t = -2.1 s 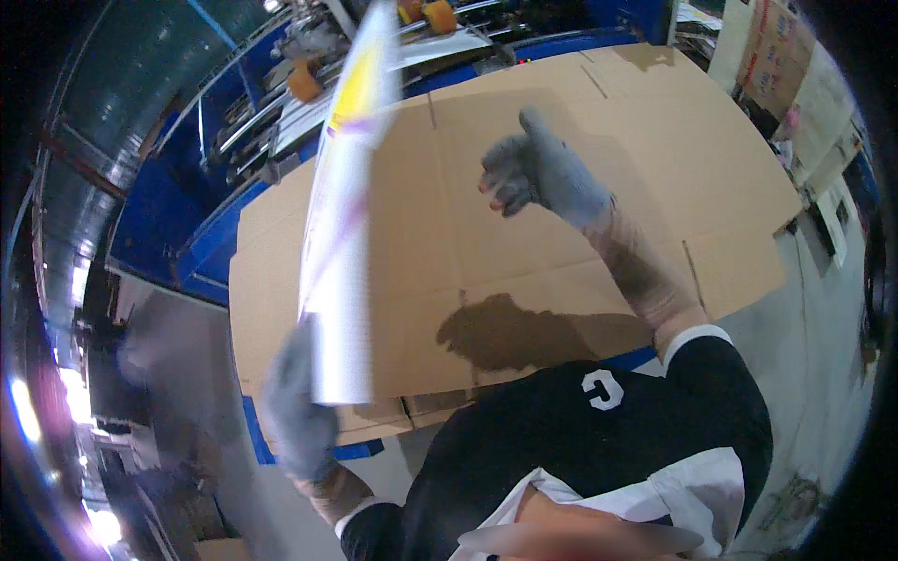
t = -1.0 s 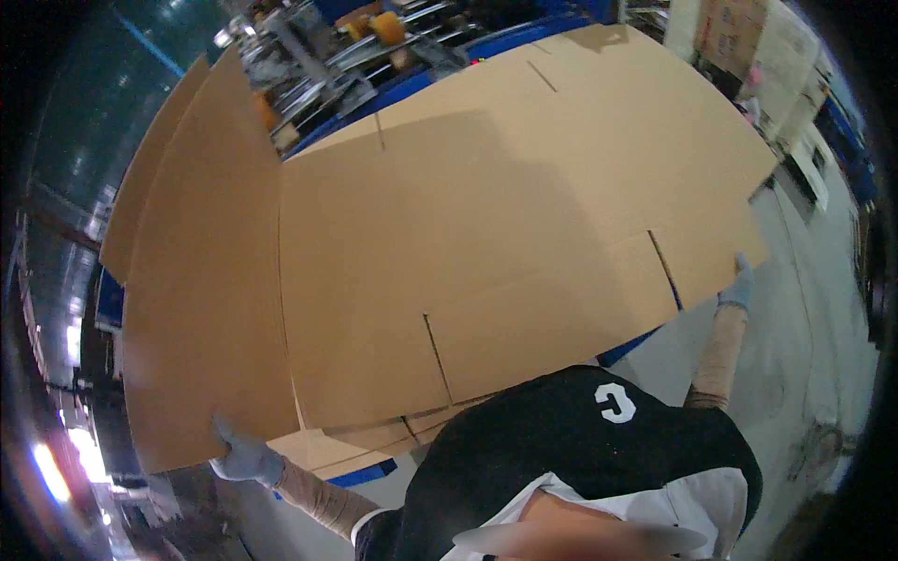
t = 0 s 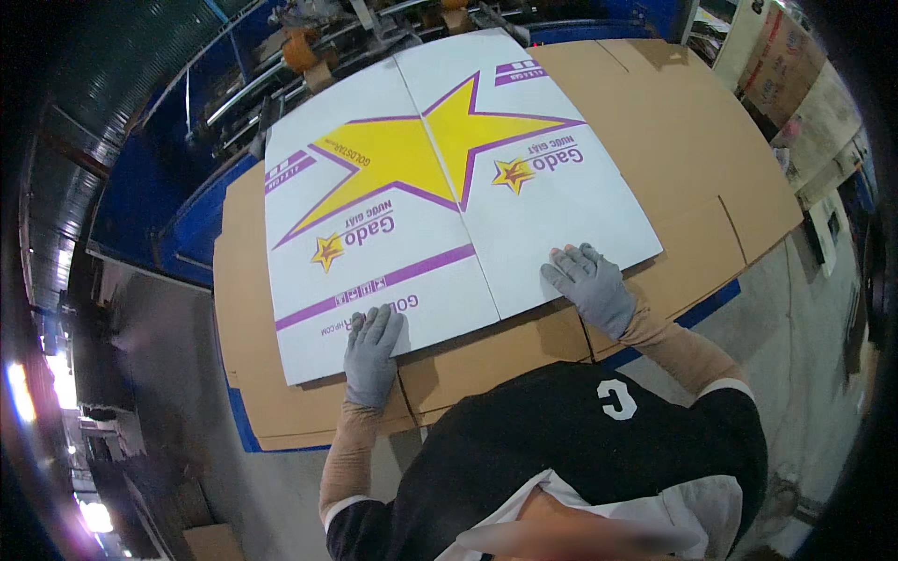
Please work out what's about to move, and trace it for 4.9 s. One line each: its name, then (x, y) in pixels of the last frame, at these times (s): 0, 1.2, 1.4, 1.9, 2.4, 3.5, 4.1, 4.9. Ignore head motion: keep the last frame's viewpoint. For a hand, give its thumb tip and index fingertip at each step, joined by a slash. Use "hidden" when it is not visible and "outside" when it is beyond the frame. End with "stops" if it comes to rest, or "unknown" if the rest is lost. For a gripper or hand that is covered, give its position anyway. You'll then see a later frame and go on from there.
Gado printed cardboard box blank: (449, 203) (446, 204) (452, 198) (470, 195) (466, 193) (440, 198) (435, 193) (411, 184)
left hand: (383, 341)/(398, 315) (433, 75)/(431, 82) (431, 98)/(433, 107) (445, 134)/(447, 143) (440, 163)/(425, 164) (432, 318)/(411, 282) (409, 327)/(410, 295) (402, 420)/(379, 403)
right hand: (565, 284)/(550, 266) (525, 91)/(525, 92) (528, 84)/(530, 90) (576, 175)/(580, 190) (569, 154)/(561, 155) (576, 311)/(573, 267) (579, 287)/(576, 243) (557, 306)/(562, 280)

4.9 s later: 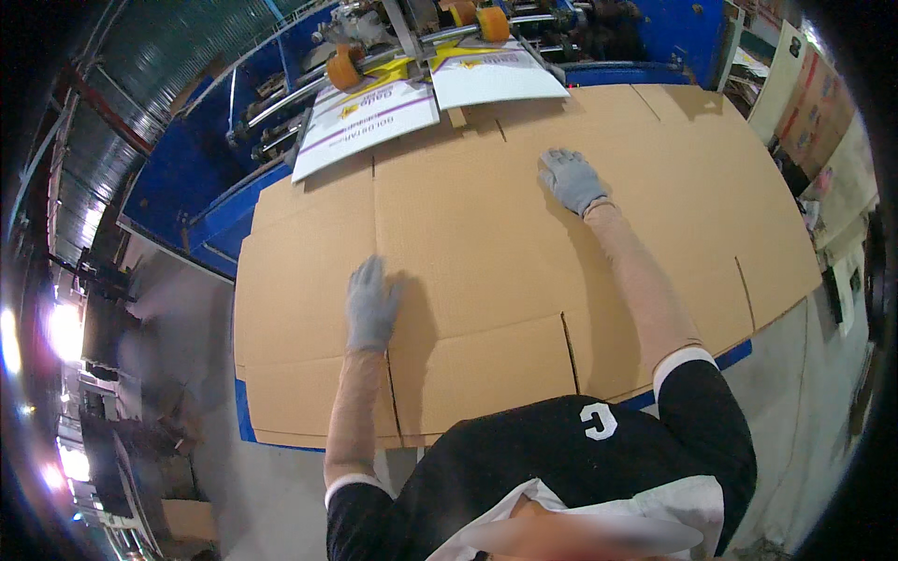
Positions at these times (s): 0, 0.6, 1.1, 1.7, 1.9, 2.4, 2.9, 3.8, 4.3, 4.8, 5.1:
Gado printed cardboard box blank: (484, 252) (466, 264) (467, 252) (515, 233) (524, 234) (475, 231) (498, 213) (487, 218) (459, 234) stops
Gado printed cardboard box blank: hidden hidden hidden (507, 364) (507, 364) (507, 364) (507, 364) (507, 364) (507, 364) (507, 364) (493, 377)
left hand: (394, 281)/(373, 259) (262, 419)/(267, 417) (266, 414)/(255, 404) (426, 372)/(447, 335) (431, 363)/(434, 324) (224, 309)/(214, 306) (351, 335)/(348, 302) (408, 323)/(428, 291) (355, 480)/(325, 470) (319, 518)/(306, 516) (301, 530)/(294, 519)
right hand: (545, 173)/(547, 155) (554, 248)/(552, 224) (568, 234)/(570, 215) (555, 95)/(520, 109) (580, 130)/(551, 128) (777, 323)/(772, 320) (687, 247)/(692, 207) (563, 294)/(542, 269) (623, 293)/(617, 275) (638, 429)/(637, 415) (630, 435)/(629, 423)

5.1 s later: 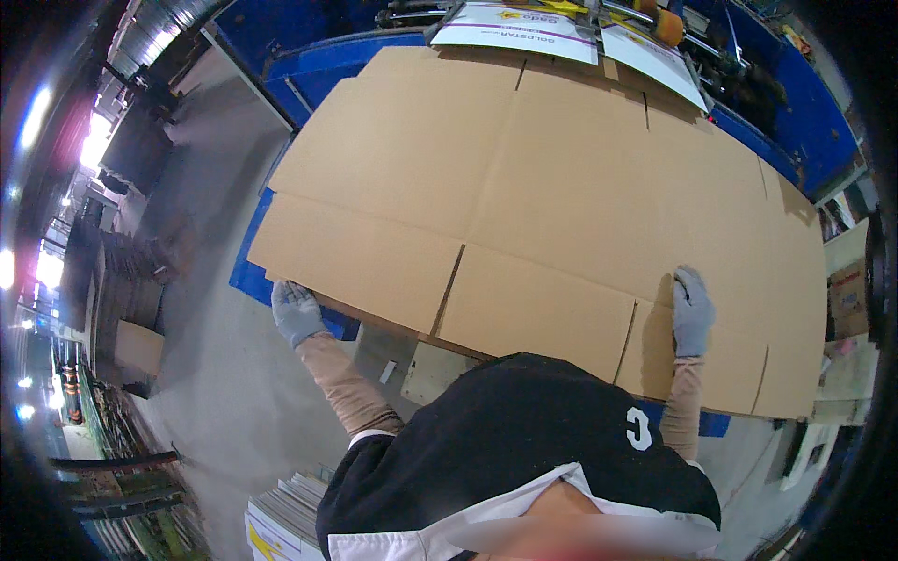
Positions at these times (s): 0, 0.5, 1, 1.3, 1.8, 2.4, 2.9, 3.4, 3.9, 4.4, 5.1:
Gado printed cardboard box blank: (547, 217) (567, 214) (593, 221) (603, 207) (602, 214) (607, 178) (613, 199) (612, 229) (591, 323) stops
Gado printed cardboard box blank: hidden (541, 303) (541, 303) (541, 303) (541, 303) (541, 303) (541, 303) (541, 303) (541, 303) (541, 303) (426, 545)
left hand: (291, 281)/(287, 272) (396, 259)/(400, 226) (496, 292)/(508, 259) (382, 202)/(368, 190) (357, 203)/(350, 179) (477, 269)/(508, 249) (477, 240)/(509, 223) (483, 255)/(497, 230) (290, 423)/(272, 417) (285, 433)/(268, 421) (270, 508)/(254, 487)
right hand: (678, 282)/(679, 270) (729, 206)/(684, 208) (694, 159)/(665, 147) (754, 342)/(760, 337) (766, 403)/(773, 392) (644, 305)/(638, 281) (636, 291)/(629, 267) (657, 275)/(661, 253) (597, 442)/(610, 431) (603, 519)/(616, 512) (567, 547)/(545, 524)

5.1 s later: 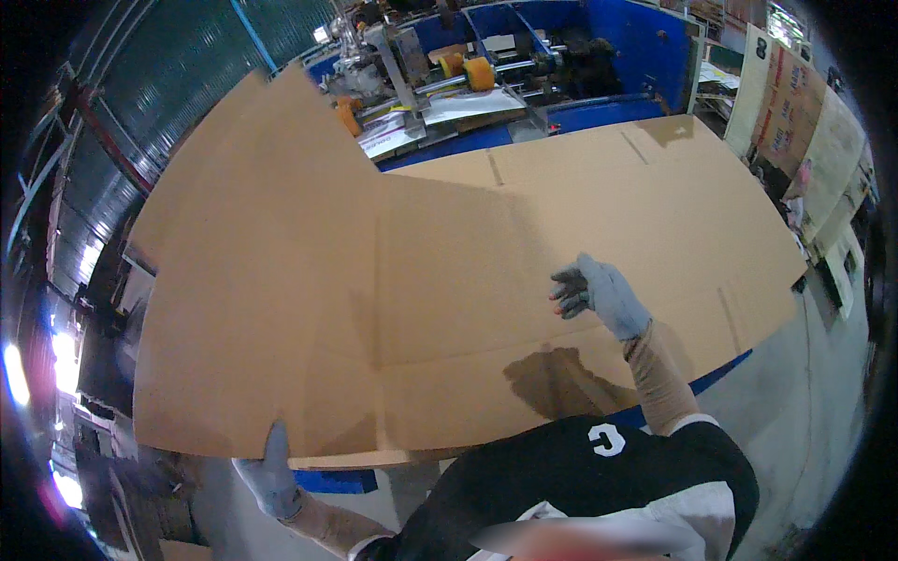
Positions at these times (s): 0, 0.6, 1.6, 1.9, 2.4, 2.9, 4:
Gado printed cardboard box blank: (435, 288) (490, 288) (474, 266) (469, 245) (475, 264) (479, 310) (460, 393)
Gado printed cardboard box blank: hidden (665, 228) (665, 228) (665, 228) (665, 228) (665, 228) outside
left hand: (289, 428)/(266, 406) (412, 408)/(414, 376) (303, 381)/(289, 367) (395, 388)/(404, 362) (396, 387)/(411, 361) (392, 373)/(392, 344) outside
right hand: (582, 252)/(557, 274) (502, 196)/(476, 205) (686, 311)/(696, 286) (607, 307)/(594, 282) (568, 338)/(551, 319) (554, 305)/(537, 288) (643, 527)/(642, 514)

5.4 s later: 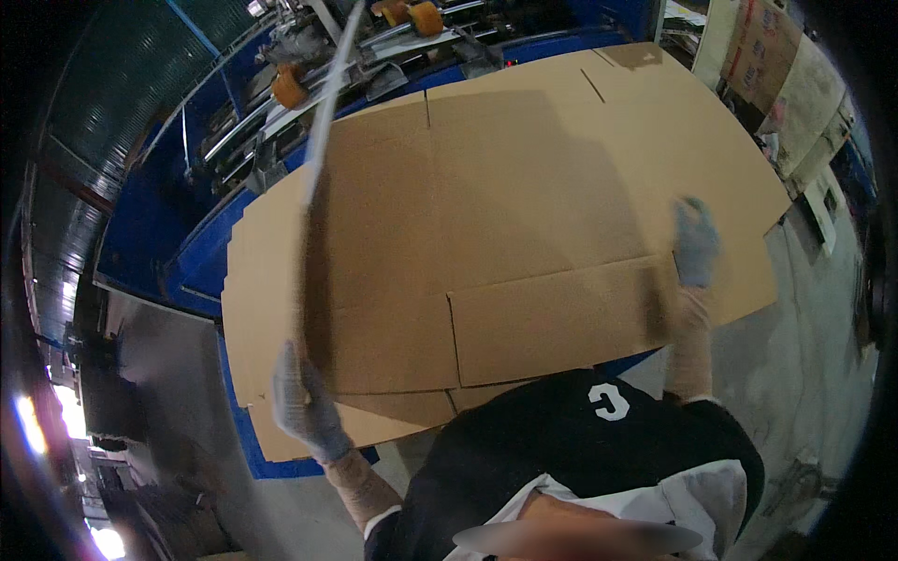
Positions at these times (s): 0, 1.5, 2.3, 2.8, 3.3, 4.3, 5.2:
Gado printed cardboard box blank: (484, 231) (434, 223) (481, 344) (481, 344) (481, 344) (481, 344) hidden
Gado printed cardboard box blank: (267, 302) (267, 302) (267, 302) (267, 302) (564, 393) (546, 453) outside
left hand: (308, 364)/(290, 350) (375, 347)/(389, 315) (375, 524)/(344, 526) (346, 558)/(337, 551) outside/(352, 548) outside outside
right hand: (680, 222)/(681, 209) (551, 274)/(533, 263) (609, 299)/(604, 282) (641, 416)/(644, 400) (681, 439)/(684, 426) (603, 443)/(564, 418) (744, 480)/(760, 464)

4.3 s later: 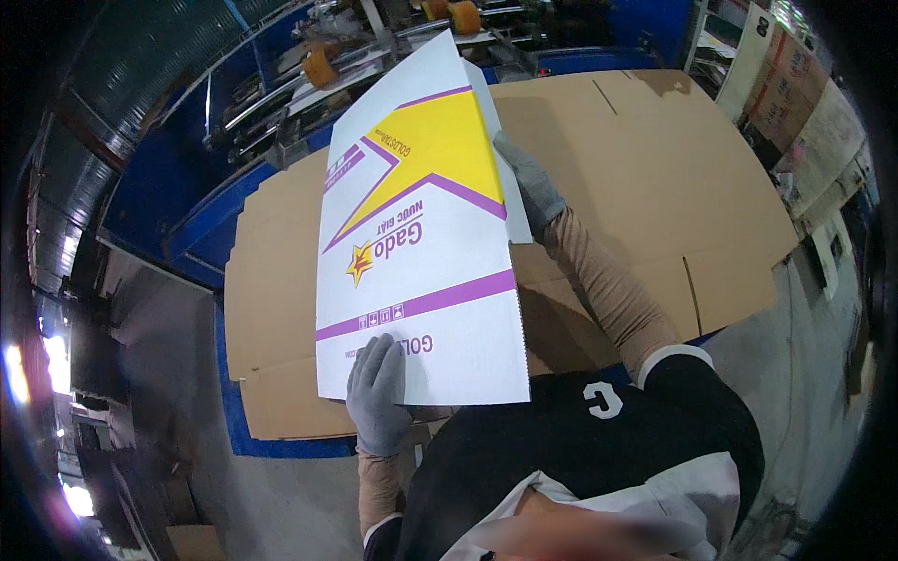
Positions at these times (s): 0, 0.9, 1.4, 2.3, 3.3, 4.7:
Gado printed cardboard box blank: (484, 238) (476, 239) (450, 206) (445, 258) (436, 333) hidden
Gado printed cardboard box blank: (274, 302) (274, 302) (274, 302) (274, 302) (487, 466) (520, 501)
left hand: (395, 374)/(392, 344) (274, 350)/(258, 333) (389, 349)/(405, 317) (377, 408)/(370, 387) outside outside
right hand: (504, 134)/(479, 143) (718, 280)/(731, 264) (547, 299)/(529, 288) (568, 264)/(555, 244) (616, 471)/(617, 461) (651, 408)/(639, 380)

